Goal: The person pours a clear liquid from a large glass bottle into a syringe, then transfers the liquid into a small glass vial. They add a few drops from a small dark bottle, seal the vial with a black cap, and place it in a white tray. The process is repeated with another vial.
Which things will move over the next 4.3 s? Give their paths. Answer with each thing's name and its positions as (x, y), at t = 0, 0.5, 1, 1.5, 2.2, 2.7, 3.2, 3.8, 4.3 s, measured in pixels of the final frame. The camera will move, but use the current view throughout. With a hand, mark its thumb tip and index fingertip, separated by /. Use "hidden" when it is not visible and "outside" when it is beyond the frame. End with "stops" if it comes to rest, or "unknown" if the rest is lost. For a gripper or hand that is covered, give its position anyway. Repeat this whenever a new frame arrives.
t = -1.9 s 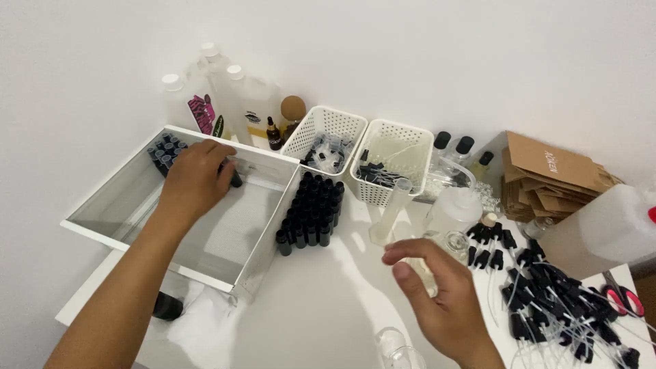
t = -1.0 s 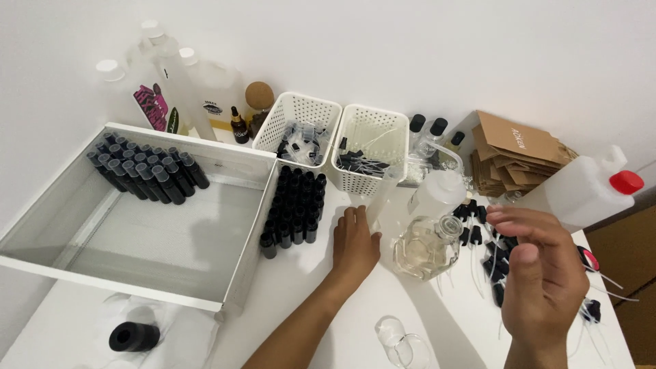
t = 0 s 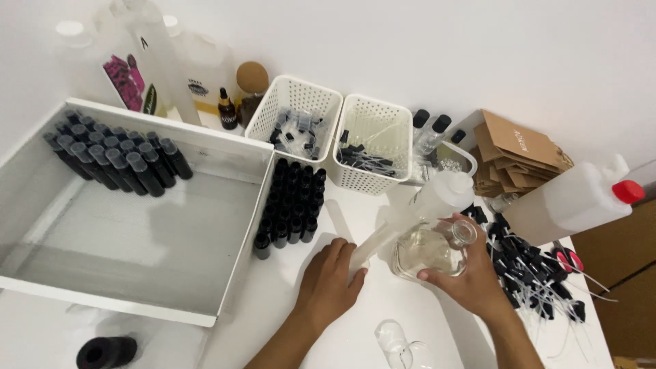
faceted clear glass bottle: (430, 251) (429, 253) (453, 254) (443, 249) (452, 245) (453, 247) stops
right hand: (423, 276)/(454, 218) (414, 273)/(465, 240) (445, 291)/(463, 229) (441, 285)/(432, 223) (456, 285)/(430, 214) (459, 287)/(430, 215) (462, 288)/(427, 215) stops

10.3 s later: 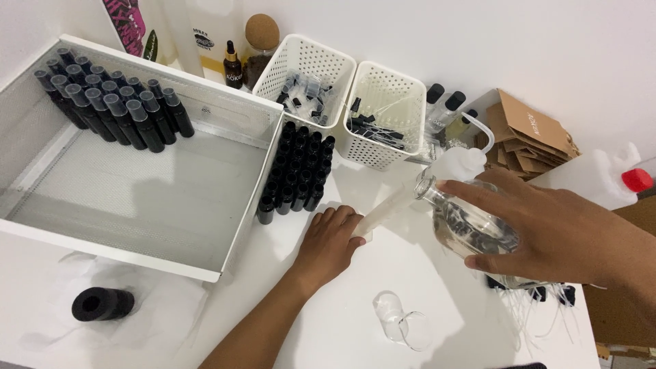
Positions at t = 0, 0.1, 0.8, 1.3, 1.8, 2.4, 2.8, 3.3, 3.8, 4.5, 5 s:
translucent plastic graduated cylinder: (385, 209) (386, 210) (380, 212) (377, 214) (378, 215) (379, 214) (380, 215) (385, 227) stops
faceted clear glass bottle: (470, 218) (469, 218) (434, 232) (424, 232) (427, 243) stops
plastic squeeze wash bottle with curved spout: (452, 169) (452, 169) (452, 169) (452, 169) (456, 175) (577, 183) (551, 291) (480, 284) stops
left hand: (360, 240)/(360, 223) (359, 240)/(359, 223) (363, 240)/(360, 220) (367, 239)/(363, 220) (370, 240)/(363, 218) (363, 241)/(362, 219) (364, 241)/(362, 222) (368, 253)/(365, 232) stops
right hand: (471, 263)/(440, 180) (469, 263)/(440, 184) (425, 265)/(445, 204) (416, 256)/(452, 203) (466, 194)/(492, 161) (560, 202)/(568, 166) (515, 305)/(549, 254) (459, 311)/(490, 264) (459, 306)/(492, 266) (463, 309)/(500, 268) (460, 307)/(499, 265)

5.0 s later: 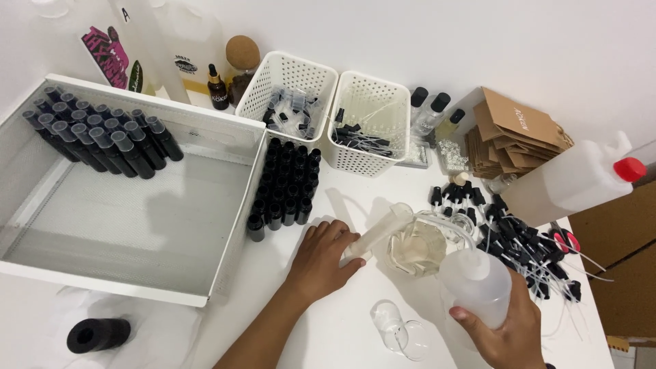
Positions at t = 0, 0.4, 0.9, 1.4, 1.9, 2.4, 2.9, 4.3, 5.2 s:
plastic squeeze wash bottle with curved spout: (475, 290) (474, 290) (474, 289) (472, 288) (472, 288) (469, 287) (492, 293) (423, 174) (419, 175)
left hand: (361, 262)/(357, 239) (362, 261)/(357, 240) (361, 262)/(357, 239) (361, 262)/(357, 240) (361, 262)/(356, 239) (362, 261)/(356, 241) (361, 260)/(357, 238) (362, 262)/(357, 237) (342, 256)/(353, 227)
right hand: (456, 311)/(493, 266) (457, 312)/(492, 267) (455, 311)/(492, 266) (454, 311)/(492, 265) (453, 310)/(490, 263) (452, 309)/(490, 263) (471, 318)/(516, 273) (415, 186)/(437, 152) (407, 356)/(409, 353)

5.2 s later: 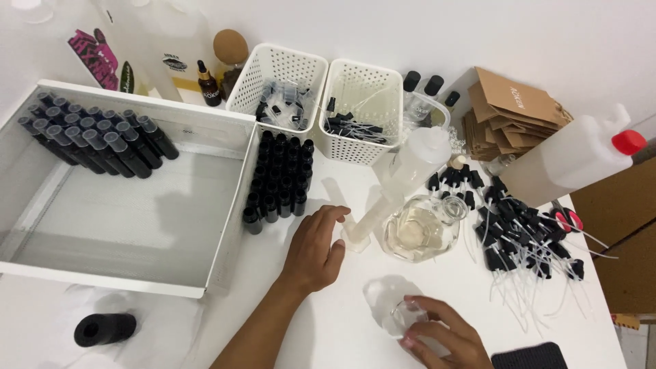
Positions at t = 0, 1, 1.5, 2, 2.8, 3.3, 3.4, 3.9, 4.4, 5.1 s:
translucent plastic graduated cylinder: (372, 218) (376, 215) (435, 274) (441, 284) (450, 282) (452, 278) (451, 278) (457, 276) (462, 275) (469, 273)
small clear glass beaker: (406, 317) (333, 249) (354, 251) (375, 271) stops
left hand: (337, 245)/(347, 215) (347, 268)/(327, 221) (358, 271)/(353, 234) (377, 287)/(374, 247) stops
right hand: (405, 340)/(407, 337) (360, 226)/(373, 199) (428, 283)/(417, 265) (453, 300)/(452, 277) (453, 297)/(455, 271) (453, 295)/(455, 269) (452, 295)/(455, 269) (456, 292)/(459, 267) (460, 291)/(464, 266) (463, 288)/(468, 264)

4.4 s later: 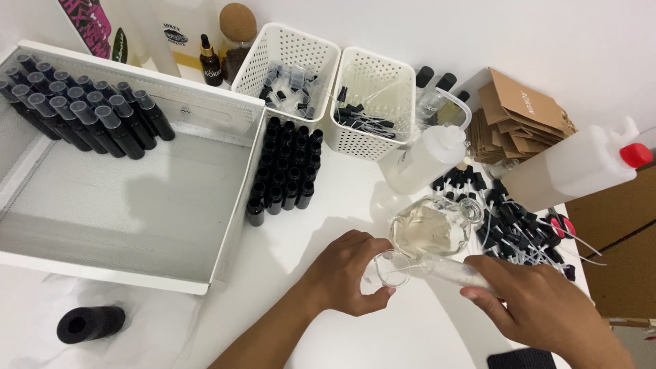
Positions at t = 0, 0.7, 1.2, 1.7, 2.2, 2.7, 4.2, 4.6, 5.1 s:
translucent plastic graduated cylinder: (468, 277) (476, 276) (479, 276) (480, 276) (478, 276) (450, 279) (394, 228) (407, 265) (402, 264)
small clear glass beaker: (386, 271) (386, 270) (386, 270) (386, 270) (386, 270) (385, 270) (350, 245) stops
left hand: (390, 287)/(388, 249) (389, 286)/(388, 248) (389, 285)/(388, 247) (389, 285)/(387, 248) (388, 286)/(389, 247) (387, 285)/(390, 250) (362, 262)/(347, 221) (362, 261)/(349, 221) (363, 260)/(352, 223)
right hand: (469, 293)/(473, 268) (473, 291)/(477, 267) (476, 293)/(479, 265) (477, 293)/(480, 267) (472, 293)/(476, 264) (437, 296)/(454, 275) (385, 245)/(401, 216) (402, 284)/(422, 249) (439, 268)/(456, 244)

